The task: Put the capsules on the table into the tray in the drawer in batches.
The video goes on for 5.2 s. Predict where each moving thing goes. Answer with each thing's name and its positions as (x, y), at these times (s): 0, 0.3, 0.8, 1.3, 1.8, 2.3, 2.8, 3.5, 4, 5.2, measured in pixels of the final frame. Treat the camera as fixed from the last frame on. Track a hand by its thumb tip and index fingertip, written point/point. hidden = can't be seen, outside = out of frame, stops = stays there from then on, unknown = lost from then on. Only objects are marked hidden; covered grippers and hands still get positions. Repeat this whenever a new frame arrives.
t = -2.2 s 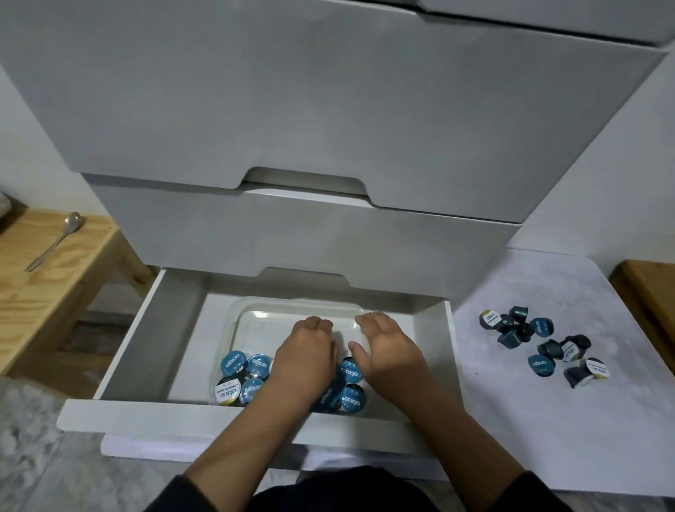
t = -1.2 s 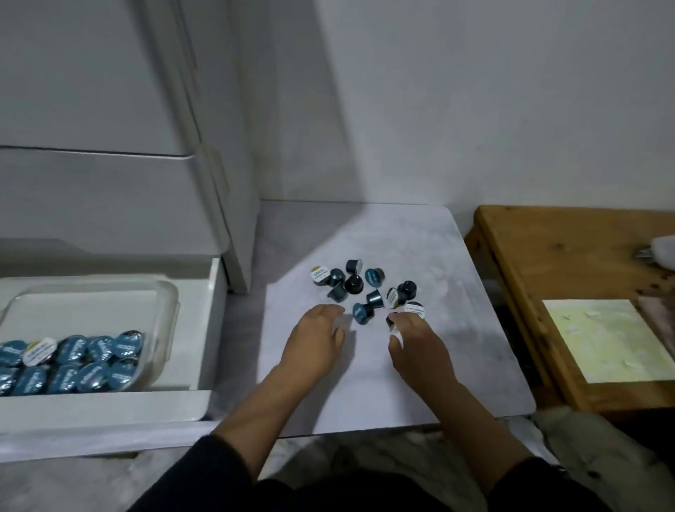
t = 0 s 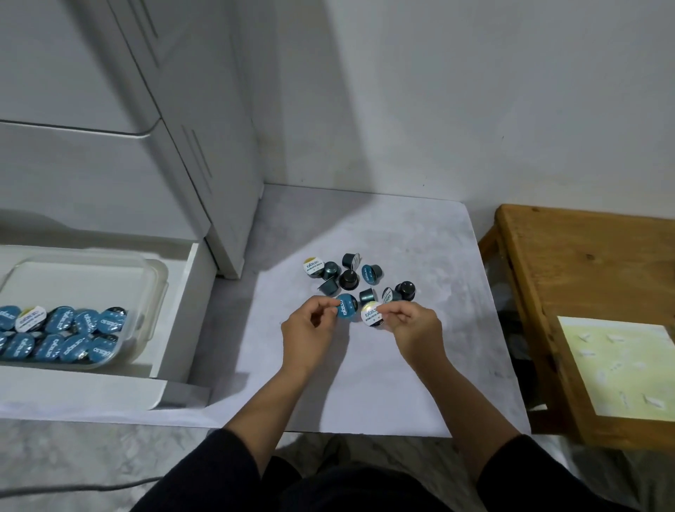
teal-lidded coffee capsule: (346, 306) (293, 278) (48, 256) (3, 288) (28, 292) (4, 297) outside outside stops
white-lidded coffee capsule: (371, 314) (328, 282) (79, 272) (12, 285) (47, 292) (31, 294) (23, 297) (3, 296) (11, 301) (11, 301)
left hand: (333, 308)/(342, 303) (278, 288)/(285, 277) (19, 263)/(22, 249) outside (10, 280)/(34, 275) (0, 279)/(15, 282) outside/(5, 278) outside outside (292, 276)/(295, 268)
right hand: (385, 315)/(378, 312) (343, 283)/(335, 276) (106, 266)/(76, 262) (29, 281)/(6, 278) (58, 291)/(38, 285) (41, 293)/(25, 287) (30, 298)/(24, 293) outside/(16, 278) outside/(3, 264) (318, 284)/(322, 268)

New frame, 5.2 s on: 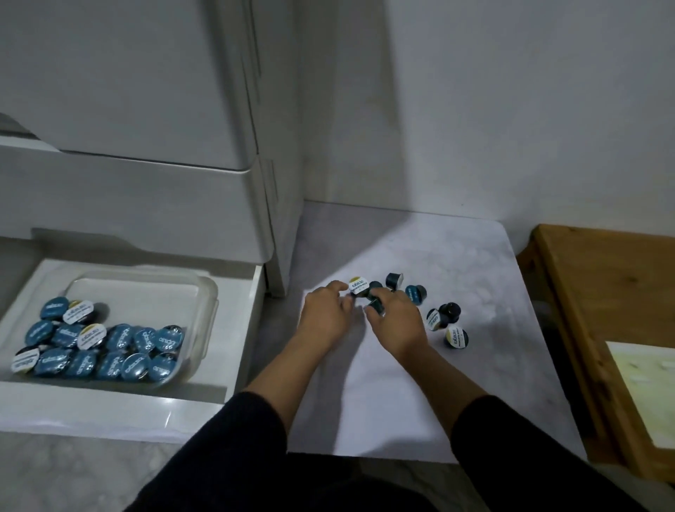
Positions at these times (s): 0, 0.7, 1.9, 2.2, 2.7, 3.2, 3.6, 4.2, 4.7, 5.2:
white-lidded coffee capsule: (359, 286) (360, 287) (332, 289) (228, 294) (100, 298) (94, 309) (98, 311) (104, 311) stops
teal-lidded coffee capsule: (376, 305) (371, 316) (370, 280) (266, 285) (125, 304) (132, 309) stops
left hand: (347, 296)/(346, 287) (355, 288)/(363, 282) (318, 281)/(336, 275) (214, 281)/(231, 278) (82, 285)/(103, 284) (96, 295)/(92, 301) (95, 303)/(102, 300) (81, 294)/(102, 280) (80, 306)/(87, 275) (337, 331)/(340, 299)
right hand: (369, 304)/(371, 288) (376, 318)/(375, 316) (386, 275)/(375, 268) (283, 276)/(266, 271) (135, 294)/(110, 294) (143, 305)/(125, 300) (140, 309)/(132, 303) (110, 295)/(133, 272) (113, 314)/(143, 296) (376, 337)/(383, 320)

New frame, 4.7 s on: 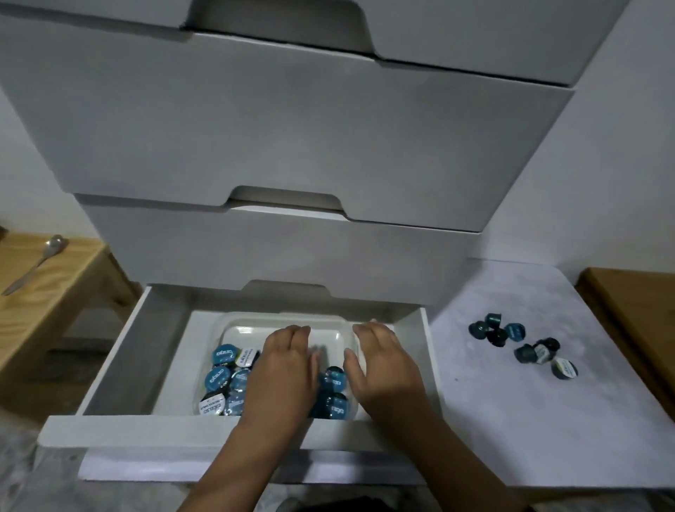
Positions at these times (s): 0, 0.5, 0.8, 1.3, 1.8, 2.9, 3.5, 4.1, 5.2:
teal-lidded coffee capsule: (525, 354) (525, 354) (525, 354) (534, 358) (529, 362) (337, 336) (319, 348) (317, 354) (312, 352)
white-lidded coffee capsule: (564, 368) (564, 368) (564, 368) (567, 368) (560, 371) (362, 336) (339, 348) (336, 355) (338, 355)
left hand: (317, 345)/(308, 318) (530, 358)/(517, 331) (559, 362)/(555, 350) (543, 359)/(542, 356) (524, 356)/(536, 353) (333, 322)/(342, 320) (314, 334)/(324, 335) (308, 345)/(320, 340) (433, 335)/(424, 309)
right hand: (346, 351)/(352, 335) (547, 364)/(544, 350) (588, 376)/(584, 363) (581, 373)/(569, 366) (581, 369)/(566, 364) (371, 323)/(362, 323) (347, 336)/(339, 337) (341, 342)/(332, 344) (453, 347)/(447, 326)

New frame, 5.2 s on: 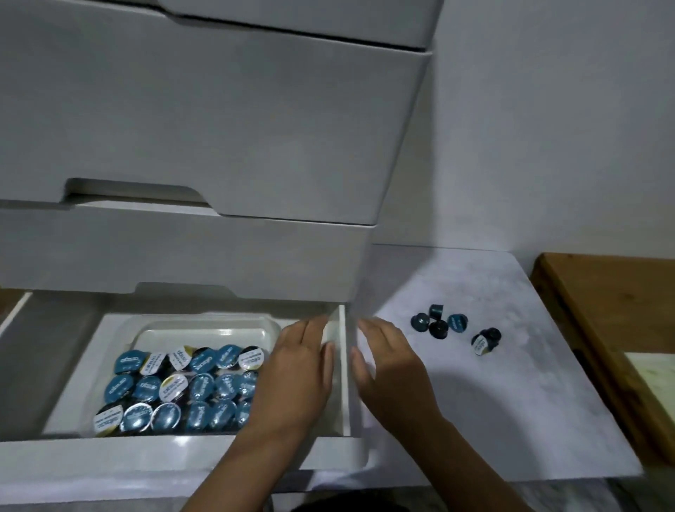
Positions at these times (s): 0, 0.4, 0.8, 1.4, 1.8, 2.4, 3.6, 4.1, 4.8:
white-lidded coffee capsule: (420, 322) (420, 322) (426, 320) (414, 333) (407, 336) (410, 344) (267, 316) (148, 324) (161, 335)
teal-lidded coffee capsule: (439, 329) (439, 329) (442, 327) (439, 334) (442, 330) (437, 336) (308, 324) (161, 332) (175, 334)
left hand: (333, 338)/(329, 309) (427, 332)/(426, 319) (432, 326)/(440, 325) (420, 326)/(425, 321) (426, 331)/(420, 322) (408, 337)/(410, 329) (255, 328)/(253, 313) (138, 333)/(138, 326) (145, 338)/(153, 332)
right hand: (356, 349)/(357, 326) (456, 338)/(451, 329) (446, 338)/(444, 327) (438, 331)/(442, 327) (434, 333)/(437, 323) (442, 334)/(438, 324) (322, 323)/(315, 313) (185, 331)/(178, 323) (197, 334)/(190, 327)

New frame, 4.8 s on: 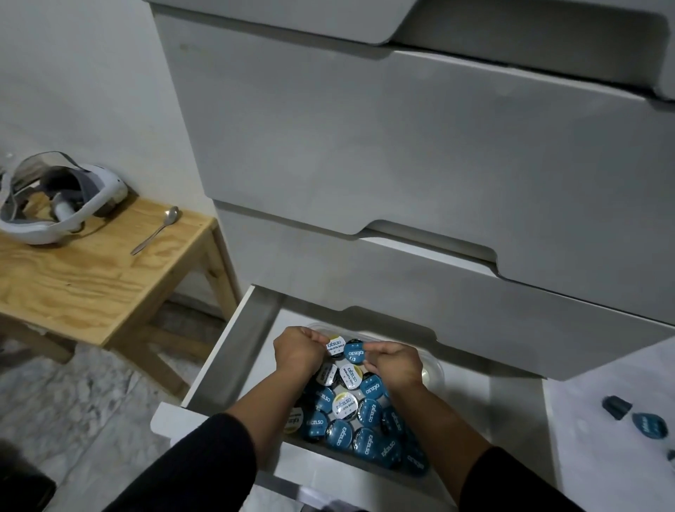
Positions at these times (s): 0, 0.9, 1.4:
white-lidded coffee capsule: (335, 345) (314, 344) (314, 344)
teal-lidded coffee capsule: (355, 352) (336, 351) (336, 351)
left hand: (321, 344)/(327, 340) (312, 352)/(310, 348) (350, 365)/(345, 336)
right hand: (364, 353)/(361, 345) (346, 356)/(348, 342) (369, 386)/(379, 351)

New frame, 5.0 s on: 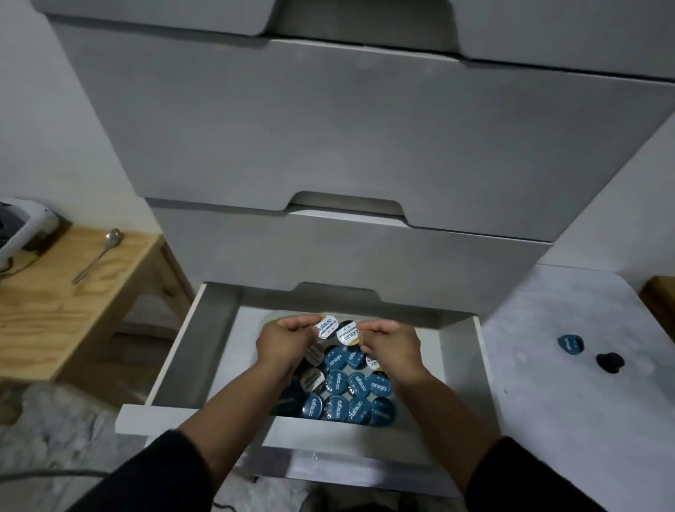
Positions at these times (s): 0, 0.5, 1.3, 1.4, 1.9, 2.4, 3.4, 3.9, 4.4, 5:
teal-lidded coffee capsule: (571, 343) (571, 343) (571, 343) (571, 343) (571, 343) (571, 343) (575, 344) (578, 344) (595, 327) (531, 329)
teal-lidded coffee capsule: (610, 362) (610, 362) (610, 362) (610, 362) (610, 362) (610, 362) (599, 357) (600, 358) (626, 333) (571, 332)
left hand: (319, 330)/(322, 320) (310, 326)/(314, 320) (313, 325)/(312, 318) (314, 329)/(311, 317) (365, 346)/(354, 310) (578, 351)/(566, 320) (575, 340)/(582, 336) (576, 339)/(581, 335) (594, 328)/(600, 320) (521, 330)/(529, 321)
right hand: (357, 331)/(355, 325) (346, 330)/(342, 326) (339, 329)/(344, 316) (340, 332)/(345, 313) (397, 356)/(405, 338) (582, 360)/(582, 339) (612, 349)/(600, 342) (613, 352)/(605, 347) (643, 335)/(644, 325) (588, 347)/(592, 336)

